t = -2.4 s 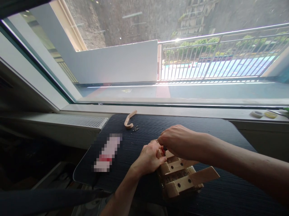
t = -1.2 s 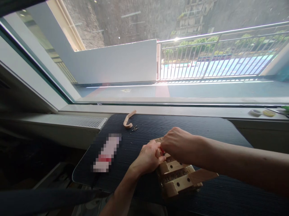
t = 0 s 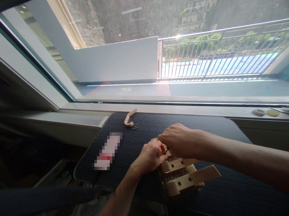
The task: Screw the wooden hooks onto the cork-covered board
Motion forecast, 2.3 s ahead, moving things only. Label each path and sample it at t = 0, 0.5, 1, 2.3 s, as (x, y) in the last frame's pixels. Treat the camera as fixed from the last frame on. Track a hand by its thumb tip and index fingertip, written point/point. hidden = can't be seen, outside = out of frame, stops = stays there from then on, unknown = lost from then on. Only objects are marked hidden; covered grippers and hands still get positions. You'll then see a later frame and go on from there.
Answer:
small black screwdriver: (167, 144) (166, 146) (166, 149) (167, 149)

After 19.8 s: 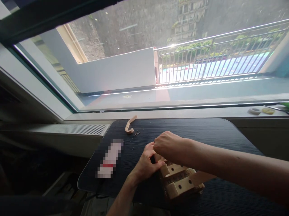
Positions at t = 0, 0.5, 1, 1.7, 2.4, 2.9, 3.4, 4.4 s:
right hand: (167, 154)/(164, 155) (165, 149)/(165, 150) (167, 153)/(165, 154) (168, 149)/(166, 151) (170, 149)/(169, 152) (170, 148)/(167, 147) (169, 152)/(168, 155) (164, 151)/(162, 148)

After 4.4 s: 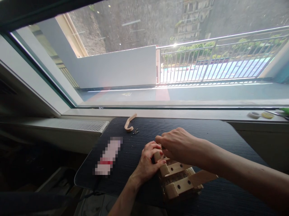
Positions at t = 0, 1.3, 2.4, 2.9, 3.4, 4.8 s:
right hand: (165, 151)/(163, 148) (163, 148)/(165, 147) (164, 146)/(168, 147) (165, 147)/(167, 147) (167, 148)/(170, 152) (169, 151)/(168, 152)

